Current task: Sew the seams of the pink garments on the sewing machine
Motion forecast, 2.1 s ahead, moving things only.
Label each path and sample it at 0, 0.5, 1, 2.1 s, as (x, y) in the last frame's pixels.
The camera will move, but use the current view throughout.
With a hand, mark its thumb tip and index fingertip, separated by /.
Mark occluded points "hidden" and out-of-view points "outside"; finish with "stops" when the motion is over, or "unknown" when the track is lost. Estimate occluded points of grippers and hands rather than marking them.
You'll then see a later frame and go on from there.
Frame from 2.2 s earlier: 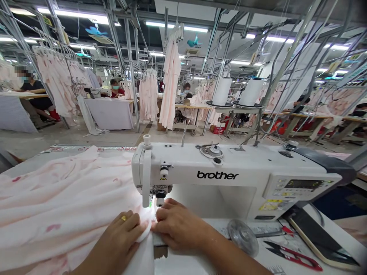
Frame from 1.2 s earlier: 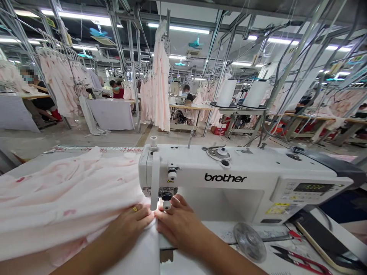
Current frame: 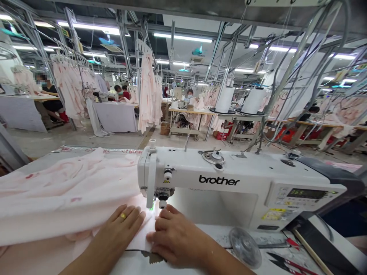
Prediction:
left hand: (139, 222)/(142, 209) (150, 235)/(142, 225) (136, 225)/(142, 211) (144, 221)/(148, 207)
right hand: (152, 252)/(153, 242) (149, 261)/(154, 250) (150, 249)/(151, 238) (153, 238)/(157, 229)

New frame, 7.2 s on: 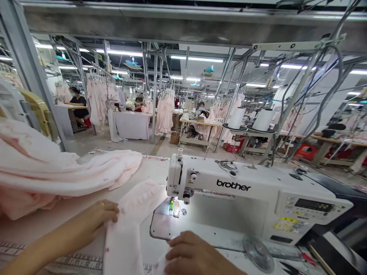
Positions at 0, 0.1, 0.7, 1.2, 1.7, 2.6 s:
small pink ruffled garment piece: (127, 229) (127, 228) (136, 218) (137, 226) (140, 217) (146, 202)
left hand: (107, 210)/(115, 222) (127, 201)/(131, 208) (147, 237)/(162, 217) (153, 236)/(168, 220) (153, 235)/(170, 219) (159, 216)/(173, 205)
right hand: outside/(163, 272) outside/(170, 256) (180, 253)/(176, 249) (175, 264)/(174, 250) (172, 245)/(175, 232) (174, 235)/(175, 220)

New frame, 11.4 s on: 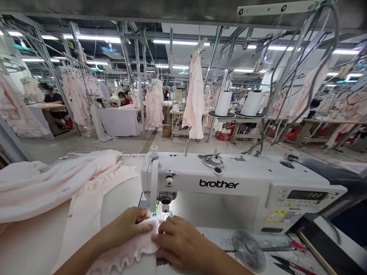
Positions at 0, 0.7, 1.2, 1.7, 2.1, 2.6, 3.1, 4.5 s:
small pink ruffled garment piece: (95, 225) (95, 227) (98, 221) (99, 219) (101, 218) (101, 215) (102, 212) (75, 262)
left hand: (154, 222)/(144, 227) (144, 238)/(153, 221) (146, 226)/(154, 210) (141, 231)/(156, 221) (142, 223)/(155, 212) (140, 233)/(153, 217) (149, 228)/(151, 213) outside/(125, 254)
right hand: (155, 257)/(155, 243) (156, 244)/(154, 236) (157, 239)/(154, 221) (158, 244)/(151, 226) (157, 240)/(157, 221) (153, 246)/(153, 222) (159, 234)/(158, 220) outside/(128, 271)

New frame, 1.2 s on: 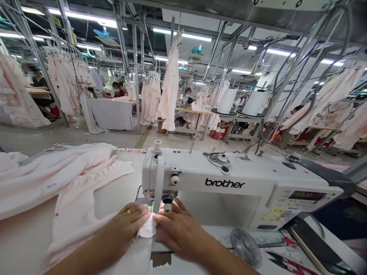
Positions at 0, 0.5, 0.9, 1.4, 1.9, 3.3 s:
small pink ruffled garment piece: (89, 222) (90, 219) (92, 217) (93, 214) (94, 211) (61, 268)
left hand: (145, 227)/(155, 210) (139, 232)/(156, 221) (139, 223)/(155, 211) (137, 233)/(152, 217) (148, 229)/(149, 212) outside/(123, 261)
right hand: (157, 241)/(154, 222) (158, 246)/(151, 227) (157, 242)/(157, 221) (153, 249)/(153, 223) (160, 236)/(158, 220) outside

